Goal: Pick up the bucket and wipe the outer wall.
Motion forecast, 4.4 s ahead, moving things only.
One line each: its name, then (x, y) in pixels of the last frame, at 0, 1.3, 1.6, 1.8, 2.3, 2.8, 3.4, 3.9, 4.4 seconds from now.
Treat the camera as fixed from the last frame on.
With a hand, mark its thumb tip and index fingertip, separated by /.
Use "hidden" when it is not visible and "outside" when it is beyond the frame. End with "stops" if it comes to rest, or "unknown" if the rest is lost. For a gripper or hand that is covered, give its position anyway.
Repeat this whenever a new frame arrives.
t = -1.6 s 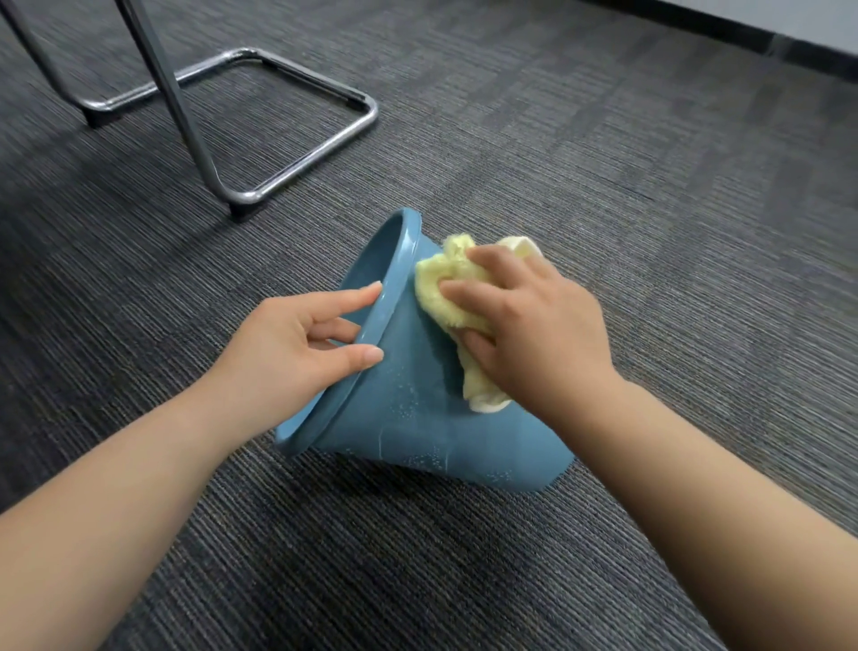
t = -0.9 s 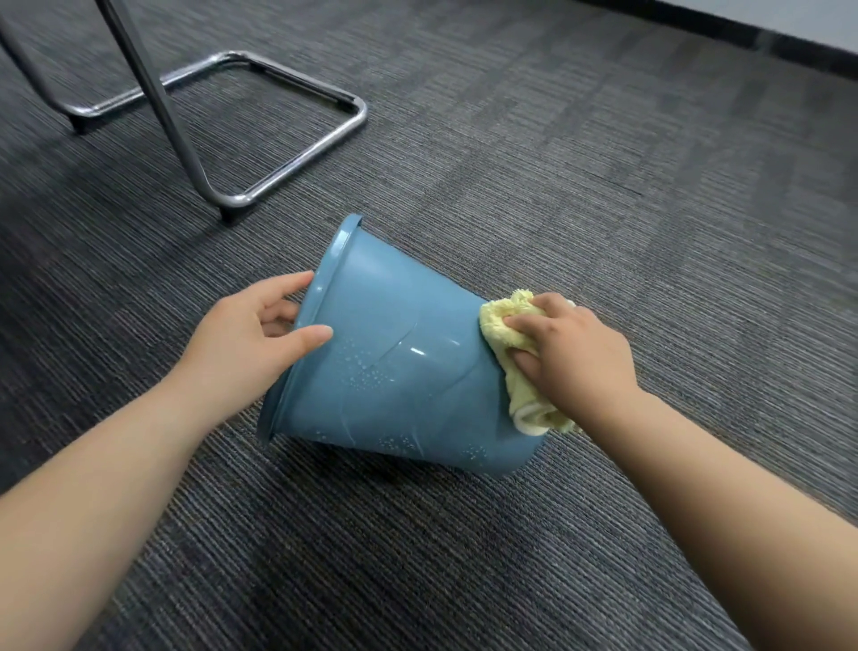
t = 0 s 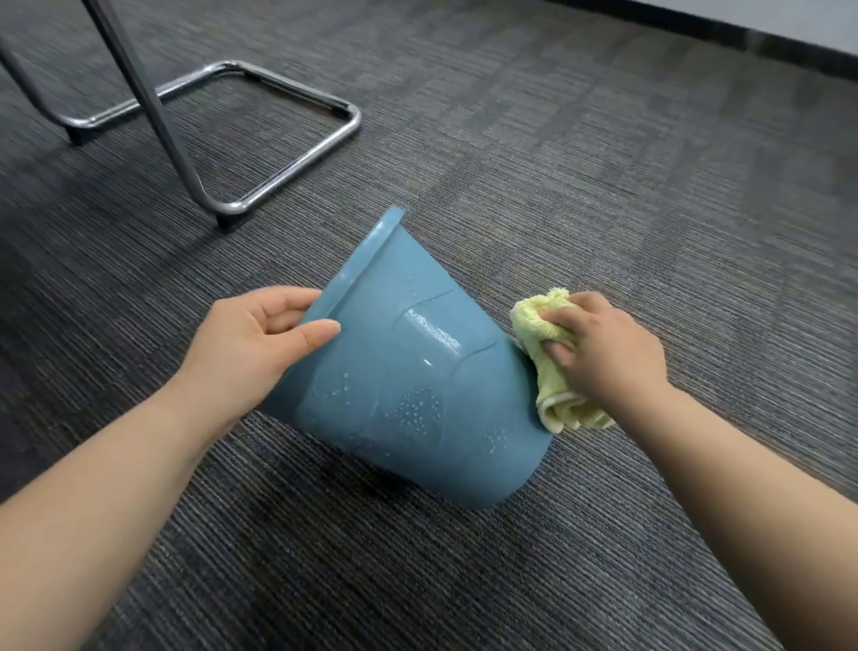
blue plastic bucket: (409, 369) (383, 373) (379, 372) (374, 371) (368, 368) (367, 368) (370, 368) (382, 351) (380, 351)
yellow rag: (556, 357) (431, 312) (447, 322) (434, 332) (462, 346) (492, 346) (503, 350) (527, 346) (423, 303)
left hand: (337, 323)/(340, 304) (324, 340)/(325, 291) (308, 338)/(311, 295) (307, 328)/(308, 290) (288, 329)/(276, 276) (277, 325)/(263, 277) (281, 319)/(265, 267) (295, 364)/(297, 337) (345, 356)/(347, 322)
right hand: (540, 331)/(539, 310) (418, 316)/(407, 281) (436, 324)/(424, 292) (430, 373)/(414, 339) (448, 368)/(437, 341) (477, 339)/(473, 315) (495, 347)/(486, 320) (517, 328)/(513, 307) (420, 319)/(406, 279)

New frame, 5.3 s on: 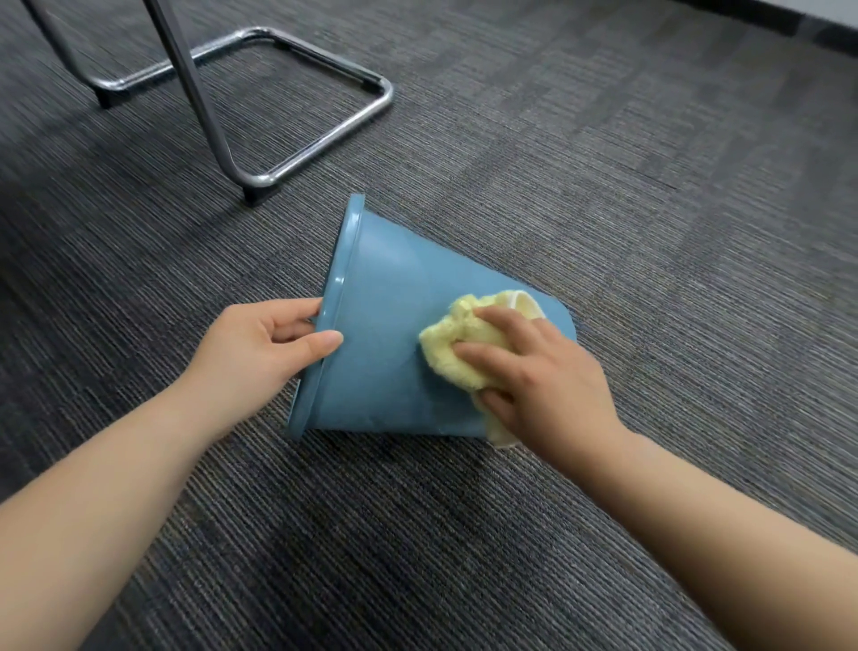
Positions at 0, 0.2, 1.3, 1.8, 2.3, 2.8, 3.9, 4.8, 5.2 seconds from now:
blue plastic bucket: (422, 333) (427, 335) (402, 374) (392, 376) (409, 364) (427, 366) (414, 365) (408, 359) (409, 360)
yellow rag: (480, 349) (515, 345) (553, 387) (555, 385) (576, 328) (469, 291) (501, 321) (540, 348) (533, 364)
left hand: (343, 331)/(354, 306) (347, 324)/(357, 299) (322, 284)/(316, 267) (293, 373)/(292, 260) (327, 324)/(329, 276) (368, 320)/(373, 250) (347, 317)/(352, 275) (324, 317)/(318, 256) (325, 310)/(325, 258)
right hand: (480, 410)/(459, 367) (505, 373)/(494, 334) (525, 360)/(517, 334) (531, 344)/(530, 324) (562, 297)/(554, 269) (464, 319)/(447, 289) (497, 368)/(479, 334) (534, 380)/(517, 350) (532, 430)/(510, 397)

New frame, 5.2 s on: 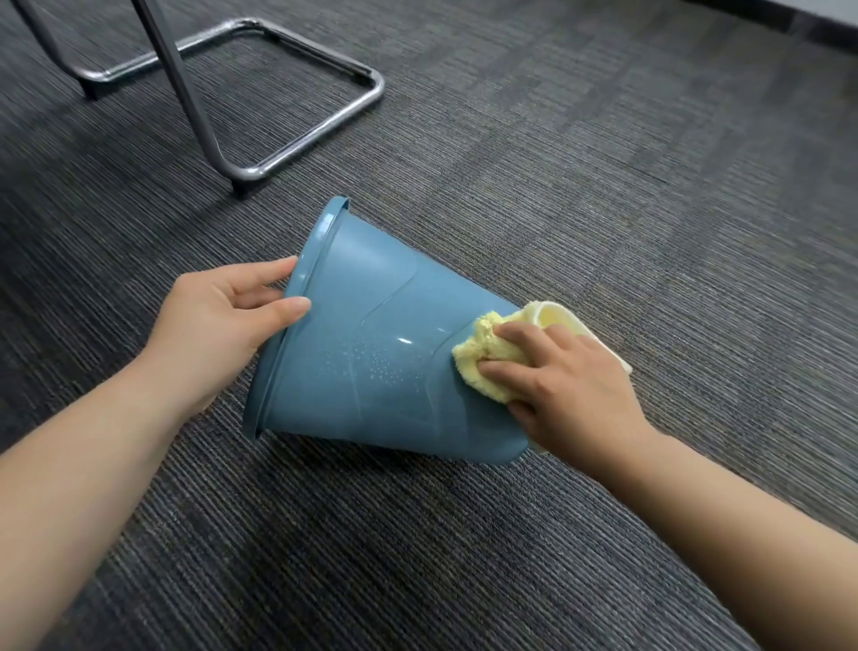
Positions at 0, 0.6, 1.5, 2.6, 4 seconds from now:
blue plastic bucket: (391, 349) (392, 334) (414, 319) (402, 317) (397, 320)
yellow rag: (516, 353) (537, 342) (476, 266) (479, 317) (527, 341)
left hand: (307, 299)/(306, 247) (315, 378)/(317, 297) (365, 344)/(364, 259) (342, 339)/(329, 269) (314, 322)/(316, 273)
right hand: (515, 418)/(493, 386) (525, 340)/(513, 324) (474, 287)/(470, 235) (470, 351)/(459, 308) (516, 332)/(513, 309)

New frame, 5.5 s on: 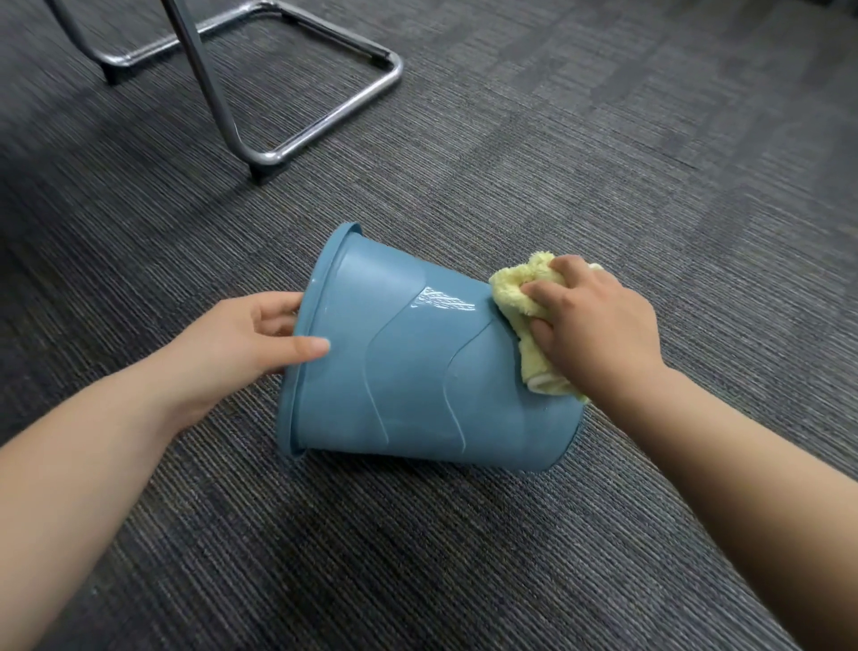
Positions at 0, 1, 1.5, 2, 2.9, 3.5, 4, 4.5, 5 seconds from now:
blue plastic bucket: (426, 360) (430, 342) (433, 345) (435, 351) (433, 353) (409, 303) (405, 334) (390, 329) (389, 331)
yellow rag: (536, 317) (511, 348) (564, 330) (499, 344) (549, 331) (578, 323) (491, 354) (404, 333) (398, 360)
left hand: (331, 339)/(336, 298) (326, 329)/(331, 295) (335, 315)/(336, 272) (333, 315)/(333, 278) (339, 302)/(352, 312) (331, 238)/(346, 255) (355, 240)/(378, 259) (334, 295)/(349, 302) (322, 293)/(339, 307)
right hand: (528, 306)/(529, 288) (481, 422)/(467, 375) (552, 354)/(547, 321) (489, 413)/(474, 365) (539, 370)/(529, 331) (568, 321)/(563, 285) (480, 364)/(470, 324) (398, 376)/(381, 341) (386, 437)/(360, 400)

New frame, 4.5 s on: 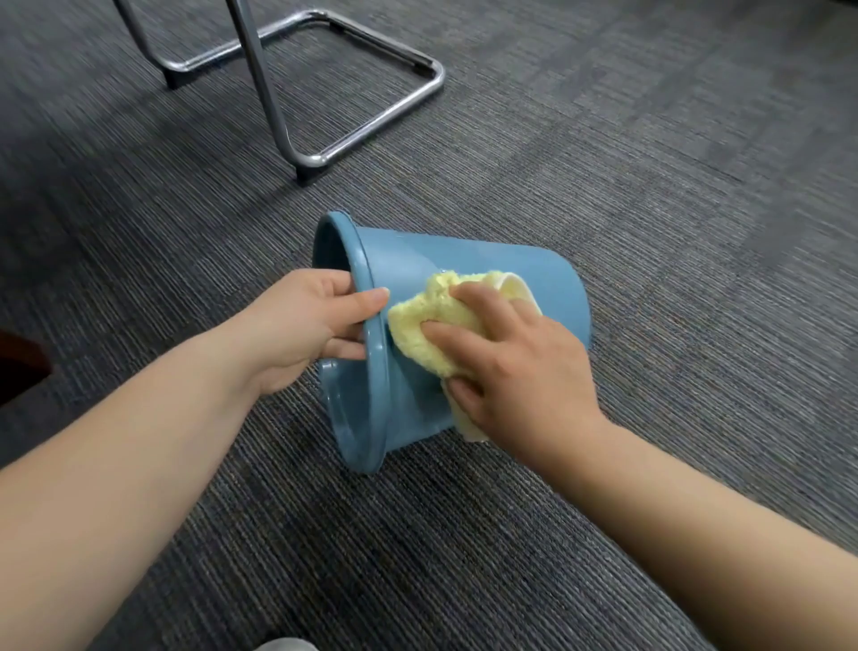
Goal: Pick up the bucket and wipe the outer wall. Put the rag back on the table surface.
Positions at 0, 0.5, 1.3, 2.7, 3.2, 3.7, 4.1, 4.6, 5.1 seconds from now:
blue plastic bucket: (442, 329) (439, 329) (497, 295) hidden hidden hidden hidden hidden hidden
yellow rag: (456, 333) (446, 360) (608, 363) (786, 270) (778, 142) hidden hidden hidden hidden
left hand: (390, 293)/(404, 301) (379, 291)/(394, 305) (433, 278)/(430, 267) (843, 185)/(777, 199) (798, 113)/(731, 133) unknown
right hand: (448, 374)/(433, 339) (432, 433)/(409, 396) (600, 348)/(592, 317) (787, 273)/(807, 201) (840, 89)/(791, 110) unknown

